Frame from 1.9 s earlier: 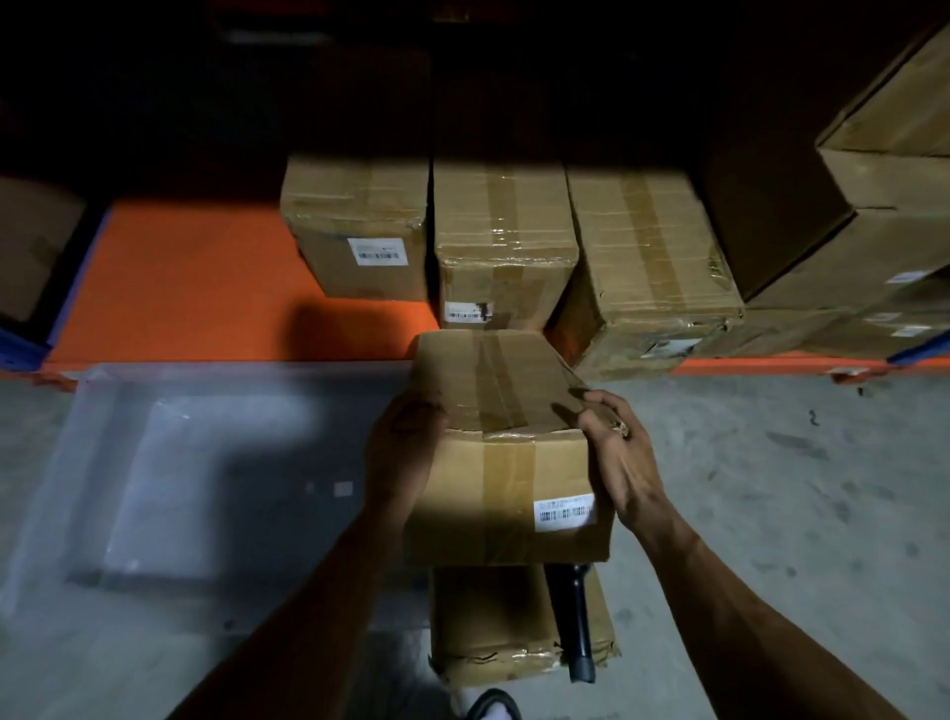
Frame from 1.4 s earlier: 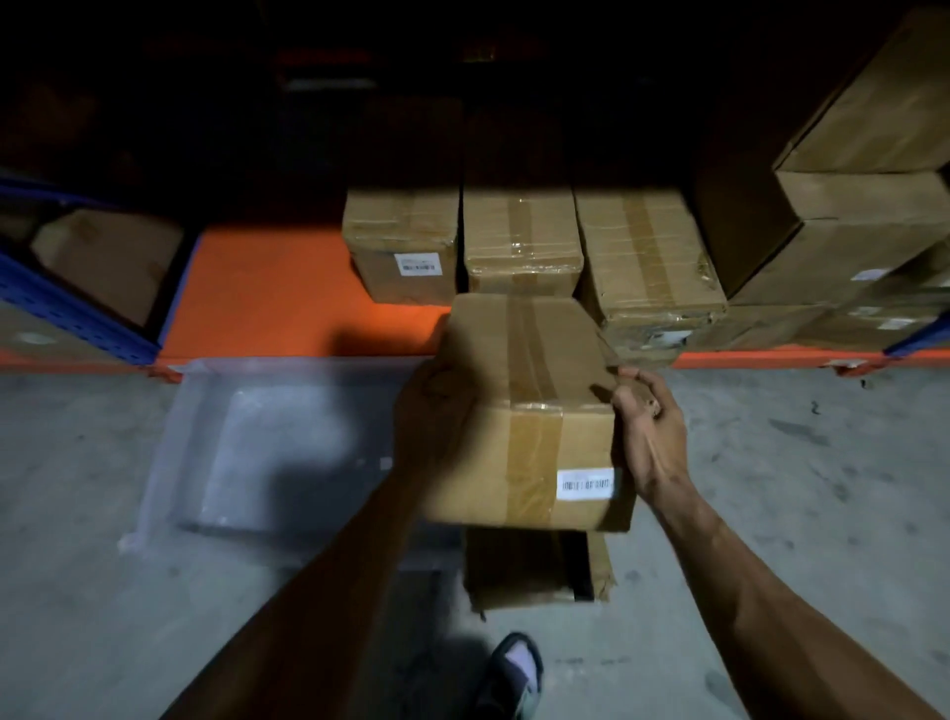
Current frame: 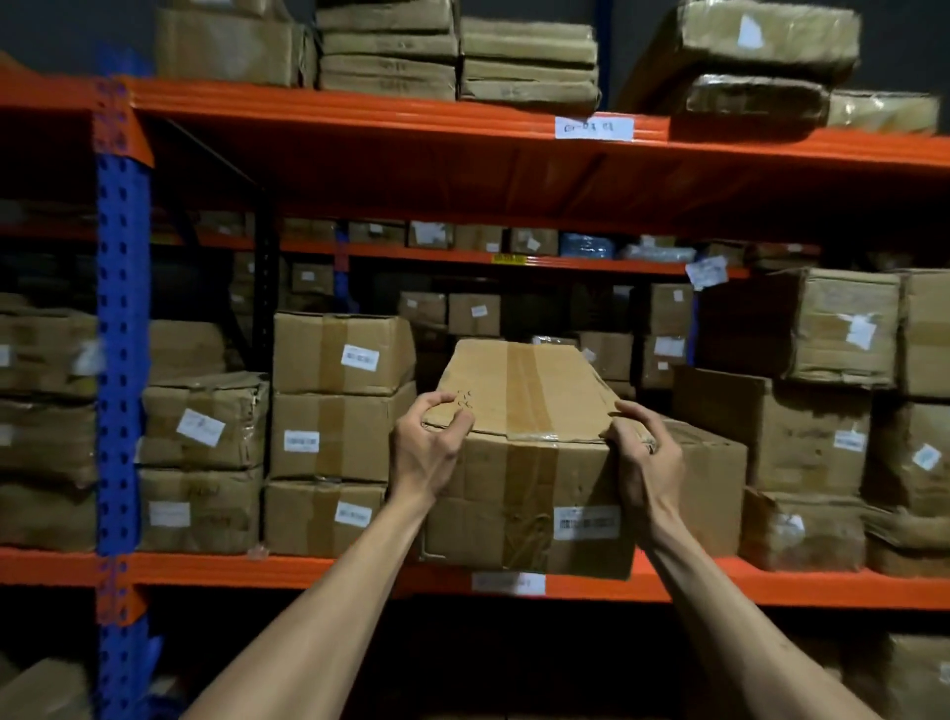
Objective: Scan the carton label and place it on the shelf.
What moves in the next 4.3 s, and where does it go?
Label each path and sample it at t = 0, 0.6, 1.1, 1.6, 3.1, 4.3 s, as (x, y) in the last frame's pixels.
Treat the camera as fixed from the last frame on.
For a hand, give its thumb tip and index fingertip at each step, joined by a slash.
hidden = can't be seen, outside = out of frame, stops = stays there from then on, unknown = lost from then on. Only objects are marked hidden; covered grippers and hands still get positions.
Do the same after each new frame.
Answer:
taped cardboard carton with barcode label: (527, 457) (465, 413) (455, 423) (456, 424) hidden hidden
left hand: (468, 411)/(463, 395) (432, 388)/(432, 386) (432, 414)/(431, 394) (438, 443)/(424, 408) outside outside
right hand: (613, 421)/(609, 400) (516, 392)/(514, 385) (497, 397)/(510, 379) (499, 467)/(517, 435) outside outside

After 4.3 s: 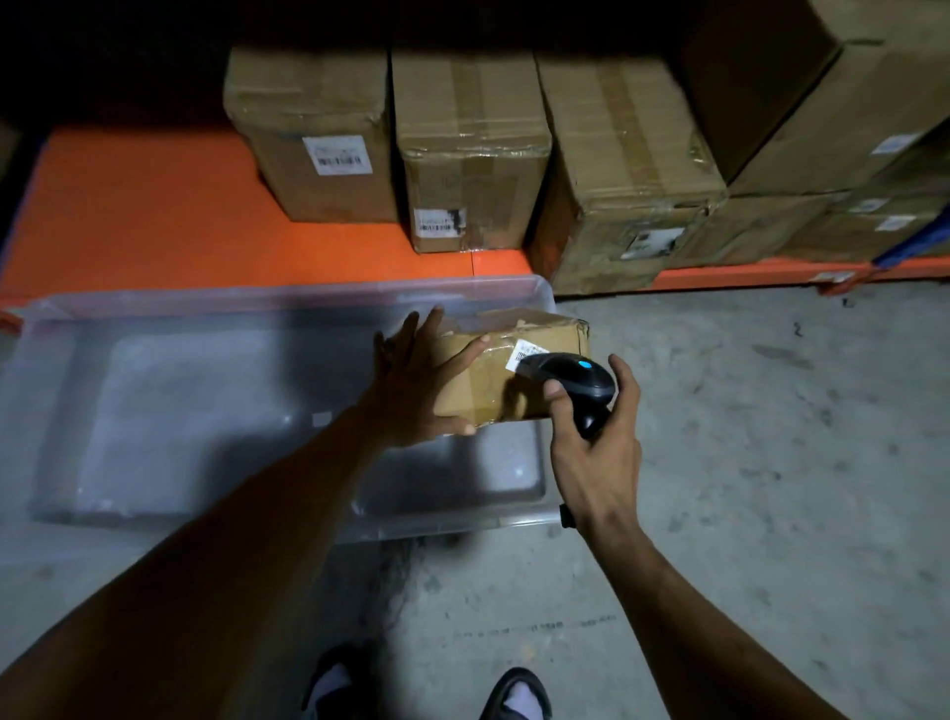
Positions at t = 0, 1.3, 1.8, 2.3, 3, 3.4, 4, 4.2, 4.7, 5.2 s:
flat cardboard carton with tilted label: (497, 367) (480, 312) (467, 319) (467, 320) (461, 326) (461, 329) (460, 366) (465, 369) (474, 403) (493, 433)
black handheld barcode scanner: (576, 408) (538, 384) (508, 411) (489, 433) (467, 450) stops
left hand: (474, 431)/(479, 340) (450, 364)/(463, 306) (459, 348)/(477, 293) (451, 334)/(481, 288) (449, 339)/(482, 303) (448, 344)/(480, 307) (457, 332)/(444, 291) (434, 293)/(403, 262) (420, 336)/(379, 325) (416, 436)/(404, 406)
right hand: (554, 387)/(609, 351) (513, 356)/(566, 325) (494, 361)/(530, 340) (485, 392)/(513, 375) (458, 421)/(477, 404) (512, 365)/(537, 347) (525, 321)/(531, 307) (532, 316)/(565, 302) (536, 336)/(545, 350) (570, 445)/(570, 412)

